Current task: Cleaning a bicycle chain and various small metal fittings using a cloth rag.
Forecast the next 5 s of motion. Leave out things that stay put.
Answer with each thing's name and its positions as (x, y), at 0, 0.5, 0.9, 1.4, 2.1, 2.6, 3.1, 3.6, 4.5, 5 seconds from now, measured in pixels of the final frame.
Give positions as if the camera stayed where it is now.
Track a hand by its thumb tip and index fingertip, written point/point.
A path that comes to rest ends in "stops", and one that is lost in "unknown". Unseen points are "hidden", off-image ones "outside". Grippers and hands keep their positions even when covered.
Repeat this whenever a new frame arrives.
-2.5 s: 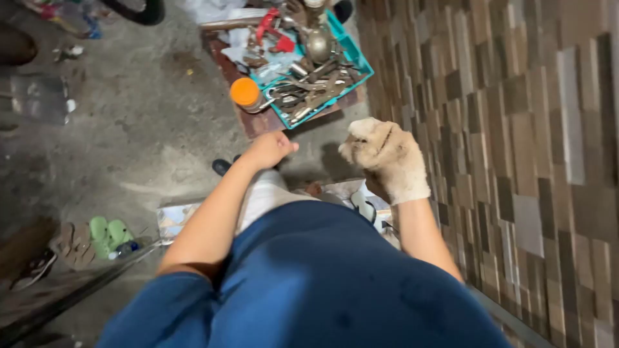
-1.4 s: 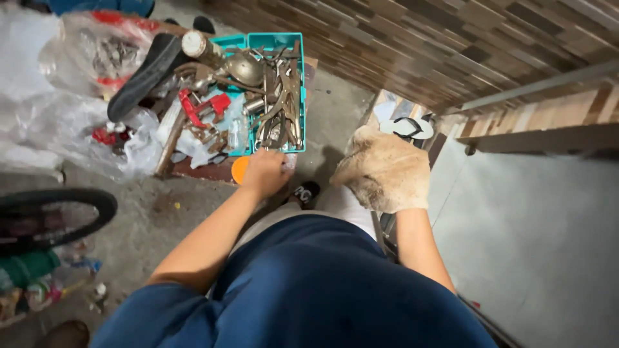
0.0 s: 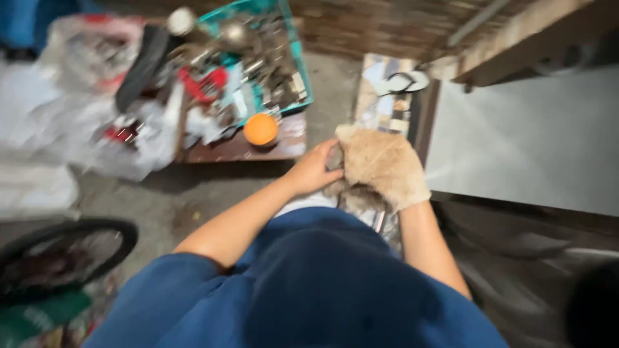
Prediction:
beige cloth rag: (379, 168) (288, 187) (218, 177) (227, 179) (230, 156) (227, 161) (227, 167) (215, 165) (216, 143) (191, 123)
left hand: (341, 173)/(336, 141) (264, 190)/(259, 181) (189, 202)/(190, 193) (209, 161)/(198, 150) (192, 159)/(186, 152) (241, 129)/(234, 127) (228, 131)/(224, 133) (225, 131)/(218, 138) (193, 139)/(207, 137) (158, 108)/(159, 99)
right hand: (340, 171)/(350, 149) (237, 179)/(238, 169) (230, 149)/(213, 156) (223, 141)/(218, 154) (226, 128)/(220, 136) (225, 136)/(210, 136) (231, 142)/(211, 144) (215, 134)/(196, 140) (212, 110)/(203, 113) (190, 92)/(180, 90)

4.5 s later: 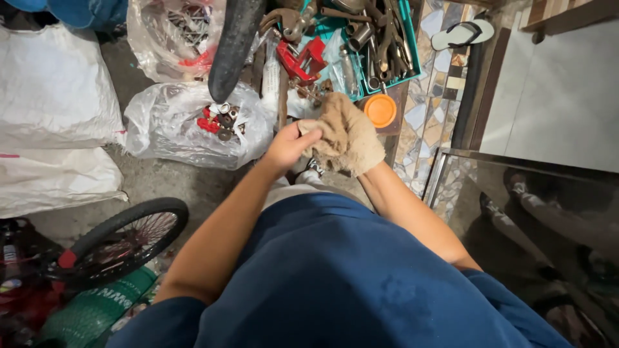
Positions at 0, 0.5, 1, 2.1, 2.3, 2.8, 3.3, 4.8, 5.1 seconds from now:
beige cloth rag: (343, 135) (349, 124) (356, 128) (353, 112) (352, 104) (332, 133) (320, 147) (359, 163) (362, 171)
small dark metal fitting: hidden hidden (345, 114) (321, 97) (317, 91) (297, 131) hidden hidden hidden
left hand: (317, 132)/(325, 127) (324, 112)/(326, 101) (326, 107)/(334, 88) (324, 109)/(319, 93) (304, 92)/(308, 85) (297, 131)/(296, 133) (233, 127)/(225, 130) (317, 120)/(310, 120) (322, 110)/(320, 110)
right hand: (343, 100)/(328, 103) (337, 86)/(320, 82) (341, 92)/(332, 88) (333, 83)/(320, 81) (321, 87)/(313, 90) (323, 110)/(321, 112) (305, 121)/(302, 129) (329, 164)/(331, 144) (333, 167)/(336, 158)

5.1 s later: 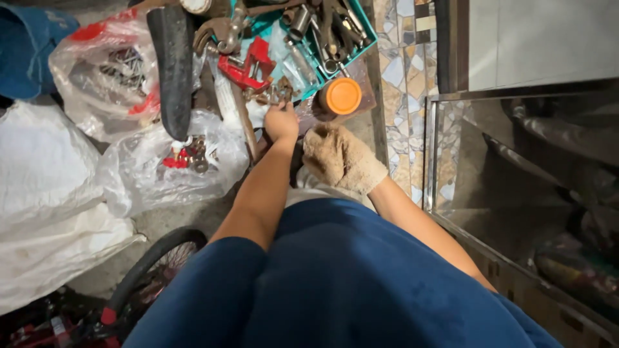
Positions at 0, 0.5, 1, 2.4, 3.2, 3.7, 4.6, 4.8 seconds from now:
beige cloth rag: (342, 159) (348, 153) (342, 131) (282, 112) (312, 107) (280, 113) (282, 111) (278, 117)
short bicycle chain piece: (283, 93) (284, 97) (297, 110) (274, 109) (287, 98) (260, 115) hidden hidden
left hand: (291, 99)/(289, 99) (284, 103)/(283, 110) (295, 132)/(299, 130) (222, 132)/(225, 109) (276, 165)/(282, 153) (191, 126)/(219, 107) (255, 144)/(227, 114) (246, 145)/(227, 117)
right hand: (313, 163)/(313, 154) (320, 158)/(316, 149) (308, 136)/(308, 130) (289, 50)/(252, 63) (304, 44)/(286, 47) (259, 106)/(239, 78) (265, 132)/(236, 101) (263, 164)/(234, 122)

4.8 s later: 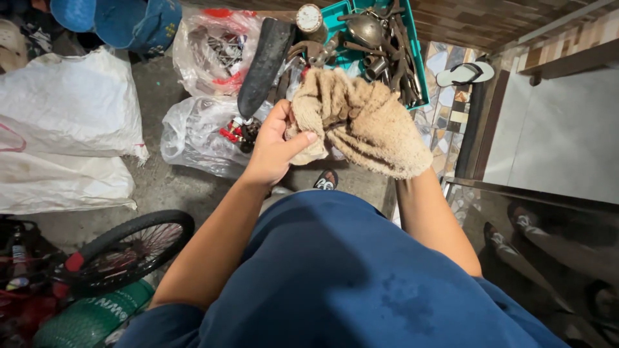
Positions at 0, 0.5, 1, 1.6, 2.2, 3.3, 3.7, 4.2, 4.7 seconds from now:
beige cloth rag: (358, 120) (351, 136) (322, 139) (334, 119) (356, 115) (335, 110) (359, 118) (363, 124) (359, 135)
short bicycle chain piece: hidden hidden (307, 128) (326, 104) (351, 99) (375, 108) (353, 133) (359, 134) (341, 143)
left hand: (314, 137)/(309, 111) (314, 150)/(319, 116) (280, 134)/(311, 102) (293, 129)/(298, 94) (317, 131)/(296, 125) (263, 100)/(294, 89) (352, 108)/(356, 88) (346, 130)/(346, 122) (334, 128)/(339, 114)
right hand: (342, 144)/(334, 106) (325, 162)/(321, 113) (303, 131)/(296, 96) (335, 87)/(326, 74) (368, 86)/(365, 70) (385, 70)/(349, 59) (366, 79)/(344, 76) (373, 81)/(348, 83) (348, 95)/(325, 96)

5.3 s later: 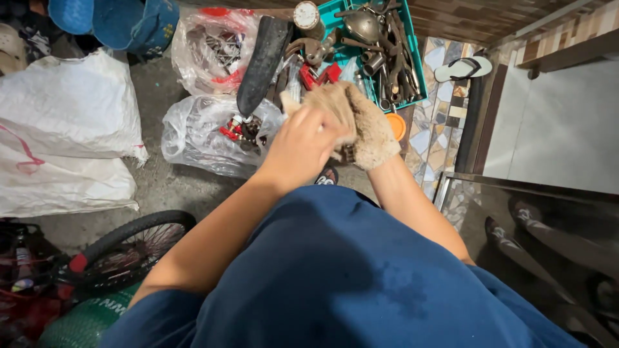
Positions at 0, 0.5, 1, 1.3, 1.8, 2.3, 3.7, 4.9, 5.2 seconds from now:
beige cloth rag: (356, 124) (358, 128) (359, 125) (355, 125) (382, 115) (380, 116) (382, 134) (349, 152) (330, 161)
short bicycle chain piece: (346, 138) (351, 140) (365, 123) (368, 125) hidden hidden (381, 119) (307, 151) (236, 150)
left hand: (334, 143)/(344, 135) (324, 122)/(332, 108) (330, 110)/(338, 109) (310, 90)/(330, 91) (358, 159)/(369, 160) (366, 116)/(359, 108) (366, 136)/(359, 124) (305, 160)/(295, 147) (243, 158)/(233, 151)
right hand: (351, 86)/(334, 85) (353, 87)/(327, 88) (372, 75)/(353, 78) (378, 80)/(360, 82) (401, 68)/(384, 64) (374, 74)/(354, 78) (392, 84)/(368, 90) (335, 124)/(331, 134) (318, 129)/(315, 139)

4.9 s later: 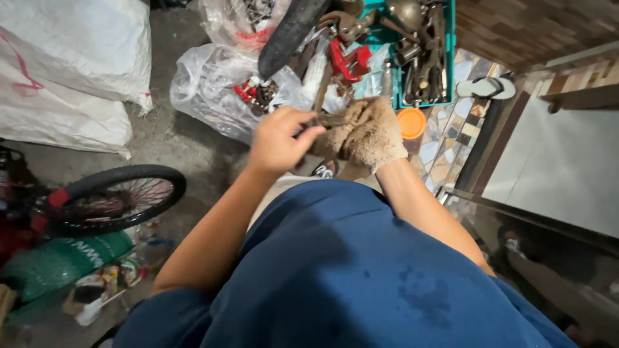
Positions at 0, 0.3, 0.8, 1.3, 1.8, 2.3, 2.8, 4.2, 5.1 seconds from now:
beige cloth rag: (366, 135) (344, 141) (341, 159) (361, 169) (401, 162) (435, 134) (414, 136) (368, 118) (356, 109)
short bicycle chain piece: (327, 120) (249, 110) (270, 98) (273, 97) (278, 96) (278, 96) (278, 96) hidden hidden
small shiny metal fitting: hidden hidden hidden hidden (339, 106) (342, 103) hidden (373, 102) (367, 98)
left hand: (321, 132)/(313, 116) (254, 121)/(245, 112) (262, 119)/(255, 108) (312, 99)/(307, 91) (341, 113)/(339, 117) (349, 108)/(339, 104) (397, 123)/(387, 101) (353, 94)/(351, 84) (328, 65)/(341, 67)
right hand: (358, 103)/(352, 113) (340, 105)/(335, 114) (331, 137)/(320, 130) (378, 141)/(360, 139) (382, 144)/(376, 149) (413, 122)/(402, 120) (408, 102)/(390, 106) (384, 71)/(368, 69) (373, 66)/(354, 58)

